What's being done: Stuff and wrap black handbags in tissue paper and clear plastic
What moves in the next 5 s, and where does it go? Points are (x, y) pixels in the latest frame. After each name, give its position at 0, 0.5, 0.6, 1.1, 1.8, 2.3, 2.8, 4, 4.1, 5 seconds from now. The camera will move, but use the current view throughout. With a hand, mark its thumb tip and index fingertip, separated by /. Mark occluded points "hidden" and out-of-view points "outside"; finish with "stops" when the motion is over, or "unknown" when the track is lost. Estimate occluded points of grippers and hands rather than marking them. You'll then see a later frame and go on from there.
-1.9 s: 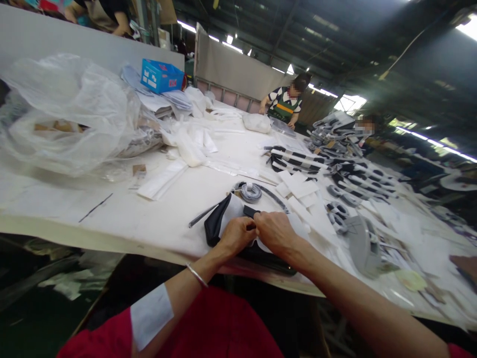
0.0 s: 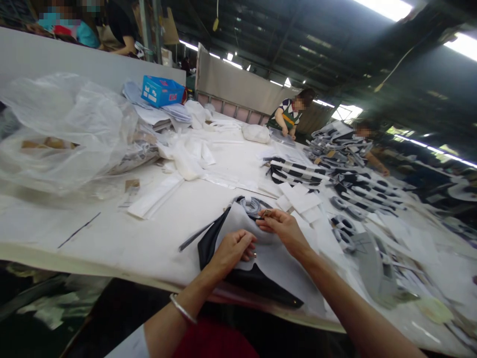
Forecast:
white tissue paper sheet: (268, 254) (267, 263) (268, 265) (270, 273) (270, 266) stops
left hand: (255, 233)/(256, 243) (264, 245)/(255, 250) (264, 245)/(254, 249) (261, 250)/(256, 253) stops
right hand: (262, 216)/(260, 214) (265, 246)/(249, 238) (268, 241)/(258, 230) (261, 239)/(261, 253) (263, 246)/(264, 245) (264, 246)/(264, 248) (263, 245)/(265, 245) (264, 240)/(262, 246) (265, 240)/(265, 247) (267, 243)/(265, 247)

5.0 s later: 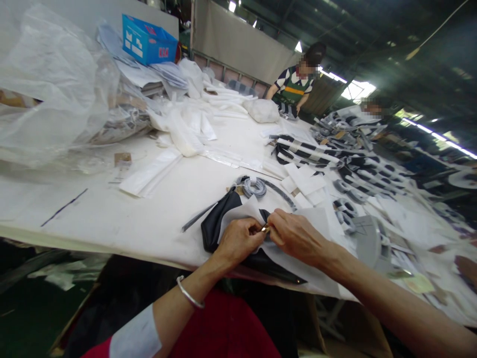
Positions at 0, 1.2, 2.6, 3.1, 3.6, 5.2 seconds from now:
black handbag with gold clasp: (252, 247) (253, 247) (257, 230) (259, 237) (261, 247) (262, 227)
white tissue paper sheet: (276, 249) (276, 247) (266, 228) (268, 236) (274, 239) (268, 226)
left hand: (265, 232)/(263, 238) (268, 228)/(261, 235) (258, 223)/(256, 217) (268, 216)/(267, 217) (268, 222)/(264, 223) unknown
right hand: (275, 226)/(273, 230) (272, 219)/(269, 224) (256, 221)/(261, 222) (265, 227)/(266, 226) (272, 232)/(264, 228) (257, 226)/(258, 227)

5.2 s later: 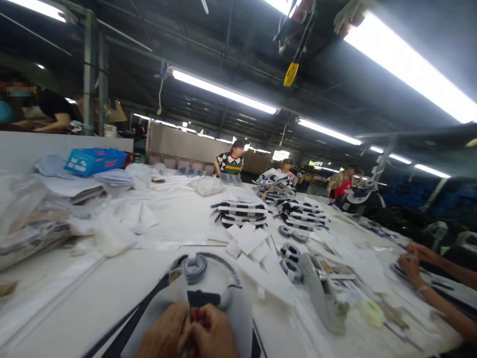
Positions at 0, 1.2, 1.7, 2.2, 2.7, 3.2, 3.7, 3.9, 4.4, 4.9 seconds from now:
black handbag with gold clasp: (194, 323) outside (184, 352) (182, 357) outside outside stops
white tissue paper sheet: (201, 318) (202, 318) (212, 325) (208, 325) outside outside outside stops
right hand: (187, 323)/(190, 326) (191, 323)/(197, 334) (201, 264)/(204, 266) (195, 263)/(201, 263) (191, 314)/(186, 317) (199, 312)/(197, 319) (192, 319)/(193, 332) (193, 315)/(193, 334) stops

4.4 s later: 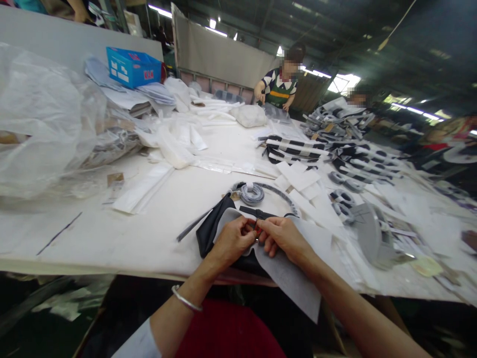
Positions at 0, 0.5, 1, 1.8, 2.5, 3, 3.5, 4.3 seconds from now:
right hand: (257, 222)/(258, 233) (257, 223)/(259, 234) (257, 222)/(257, 233) (258, 223)/(259, 235) (261, 221)/(258, 234) (259, 220)/(258, 235) (266, 225)/(263, 226) (263, 234)/(261, 238)

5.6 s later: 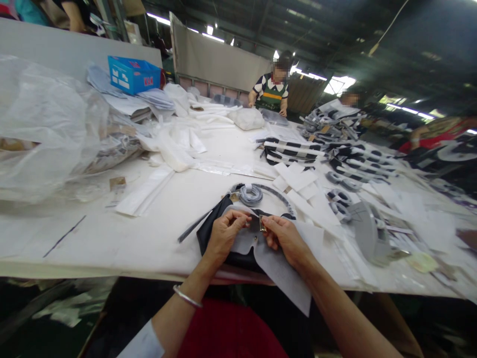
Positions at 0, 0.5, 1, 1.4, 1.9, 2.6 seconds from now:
white tissue paper sheet: (265, 249) (267, 241) (269, 241) (265, 226) (260, 222) (256, 227)
left hand: (247, 217)/(246, 221) (195, 222)/(194, 232) unknown
right hand: (263, 217)/(266, 230) (266, 215)/(266, 228) (269, 214)/(265, 223) (271, 218)/(266, 213) (265, 250)/(259, 232) (259, 228)/(257, 222)

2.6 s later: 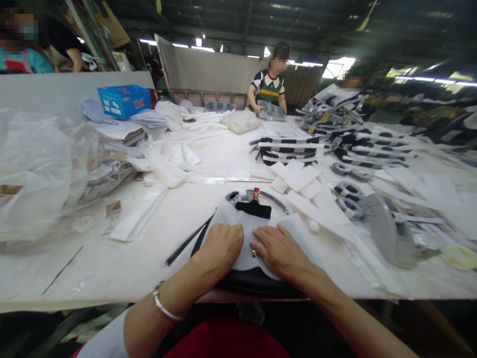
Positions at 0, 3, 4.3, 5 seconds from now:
black handbag with gold clasp: (248, 257) (246, 226) (253, 259) (247, 262)
white tissue paper sheet: (252, 239) (250, 230) (251, 253) (253, 260)
left hand: (236, 237)/(236, 239) (232, 220)/(246, 218) (225, 211)/(232, 209) (226, 212)/(233, 209)
right hand: (254, 240)/(253, 233) (255, 217)/(258, 220) (257, 232)/(251, 231) (253, 272)/(241, 266)

